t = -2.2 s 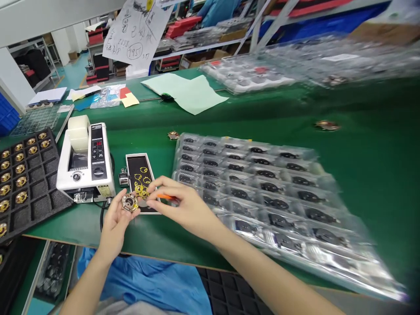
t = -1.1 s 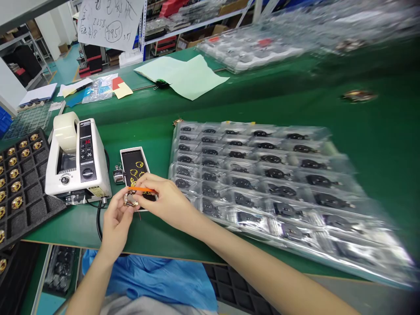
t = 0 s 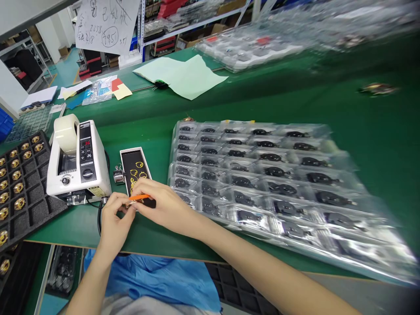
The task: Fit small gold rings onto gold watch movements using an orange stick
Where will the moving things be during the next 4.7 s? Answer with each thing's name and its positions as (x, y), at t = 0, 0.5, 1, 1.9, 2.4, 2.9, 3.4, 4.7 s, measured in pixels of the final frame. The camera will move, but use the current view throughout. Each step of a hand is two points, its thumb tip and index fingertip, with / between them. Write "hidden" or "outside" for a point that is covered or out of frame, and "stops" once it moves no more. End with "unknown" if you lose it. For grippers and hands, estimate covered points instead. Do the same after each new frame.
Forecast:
orange stick: (140, 197) (147, 223) (147, 224) (147, 227) (150, 229) (151, 229) (150, 231) (148, 222)
gold watch movement: (129, 205) (130, 210) (129, 212) (127, 212) (128, 212) (129, 213) (129, 213) (122, 217)
left hand: (139, 204)/(138, 205) (131, 206)/(131, 198) (131, 209)/(129, 203) (128, 211)/(131, 204) (130, 213)/(133, 205) (131, 214)/(133, 205) (129, 213)/(131, 206) (129, 212)/(123, 217)
right hand: (135, 199)/(135, 203) (133, 205)/(129, 206) (135, 207)/(129, 208) (135, 211)/(130, 209) (136, 214)/(132, 210) (136, 214)/(130, 211) (137, 216)/(131, 214) (131, 211)/(132, 221)

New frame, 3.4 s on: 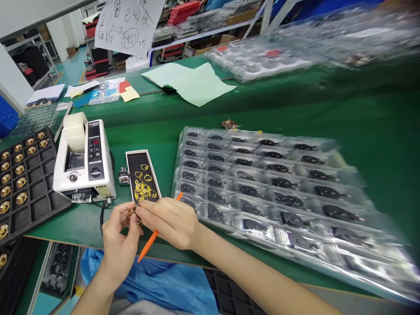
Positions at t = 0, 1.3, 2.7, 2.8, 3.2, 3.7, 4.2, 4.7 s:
orange stick: (156, 233) (155, 224) (161, 197) (165, 196) (168, 195) (163, 193) (159, 197) (157, 197)
gold watch movement: (135, 214) (130, 217) (133, 204) (131, 203) (132, 199) (134, 205) (135, 208) (134, 209)
left hand: (134, 213)/(136, 206) (135, 212)/(128, 217) (132, 210)/(139, 192) (126, 211)/(128, 195) (76, 199)/(81, 203) (122, 209)/(123, 222) (135, 206)/(135, 220) (132, 205)/(131, 219)
right hand: (143, 217)/(136, 214) (137, 211)/(138, 221) (135, 200)/(146, 209) (135, 202)/(146, 210) (137, 199)/(146, 207) (143, 202)/(151, 210) (143, 206)/(151, 214) (142, 206)/(148, 215)

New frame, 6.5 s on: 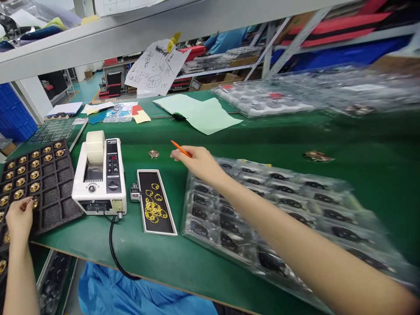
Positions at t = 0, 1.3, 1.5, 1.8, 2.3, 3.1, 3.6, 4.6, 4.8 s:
orange stick: (182, 150) (183, 245) (181, 251) (175, 256) (187, 242) (206, 228) (163, 244) (201, 203) (207, 232)
gold watch movement: (32, 203) (130, 221) (130, 220) (129, 219) (140, 224) (137, 232) (143, 227) (137, 219) (133, 225)
left hand: (32, 200)/(33, 200) (127, 222)/(129, 207) (126, 222)/(129, 207) (128, 222)/(128, 206) (138, 227)/(136, 208) (150, 232)/(141, 228) (150, 232)/(145, 216) (142, 220)/(135, 209) (138, 223)/(131, 213)
right hand: (171, 152)/(171, 162) (165, 244)/(146, 245) (162, 247)/(146, 254) (158, 246)/(143, 255) (164, 233)/(150, 229) (189, 218)/(167, 217) (155, 228)/(149, 231) (179, 200)/(174, 205) (196, 217)/(188, 223)

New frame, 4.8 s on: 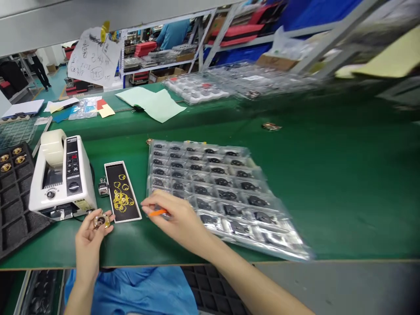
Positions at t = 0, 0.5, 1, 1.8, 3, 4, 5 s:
orange stick: (159, 213) (236, 208) (228, 203) (133, 209) (126, 216) (135, 232) (134, 235)
gold watch movement: (101, 222) (90, 228) (114, 223) (117, 219) (113, 219) (116, 223) (114, 226)
left hand: (105, 219)/(100, 210) (96, 226)/(91, 216) (113, 226)/(113, 210) (115, 225)/(113, 204) (118, 215)/(115, 208) (118, 218)/(115, 218) (120, 225)/(119, 214)
right hand: (150, 201)/(145, 208) (226, 210)/(244, 215) (217, 203)/(218, 203) (119, 214)/(126, 224) (122, 213)/(122, 218) (121, 219)/(116, 220) (122, 221)/(116, 223)

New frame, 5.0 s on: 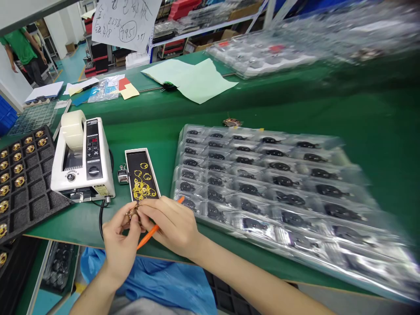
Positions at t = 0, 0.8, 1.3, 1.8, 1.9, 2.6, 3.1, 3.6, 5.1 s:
orange stick: (156, 227) (158, 224) (157, 215) (159, 213) (162, 210) (170, 205) (170, 205) (172, 205) (177, 209)
gold watch movement: (133, 215) (130, 225) (131, 219) (136, 209) (138, 208) (141, 204) (141, 213) (141, 217) (146, 223)
left hand: (140, 214)/(139, 204) (143, 224)/(128, 227) (138, 215)/(132, 225) (129, 216)/(141, 201) (131, 219)/(138, 204) (98, 196)/(103, 210) (142, 213)/(139, 227) (142, 217)/(140, 231) (151, 226)/(153, 219)
right hand: (143, 211)/(136, 212) (133, 221)/(153, 236) (135, 211)/(153, 232) (137, 205)/(149, 217) (140, 204)/(151, 213) (149, 201)/(157, 210) (149, 210)/(153, 219) (150, 213)/(153, 225) (156, 222)/(158, 231)

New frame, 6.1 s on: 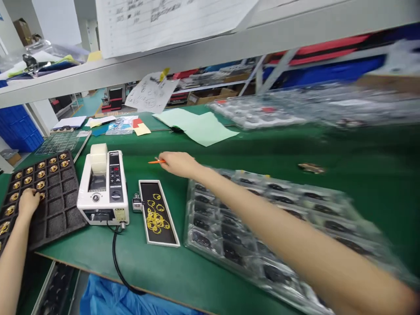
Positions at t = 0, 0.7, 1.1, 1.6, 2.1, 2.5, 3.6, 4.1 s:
orange stick: (157, 162) (245, 226) (243, 287) (211, 273) (205, 290) (205, 263) hidden hidden
gold watch movement: (40, 196) (56, 201) (132, 240) (148, 241) (148, 236) (157, 235) hidden hidden
left hand: (44, 190)/(38, 193) (55, 195)/(58, 200) (129, 237)/(133, 228) (137, 245)/(146, 228) (139, 241)/(144, 223) (147, 238)/(147, 220) unknown
right hand: (162, 164)/(161, 167) (230, 210)/(218, 238) (217, 276)/(189, 280) (181, 261)/(167, 266) (185, 290)/(165, 282) (176, 250)/(170, 243) unknown

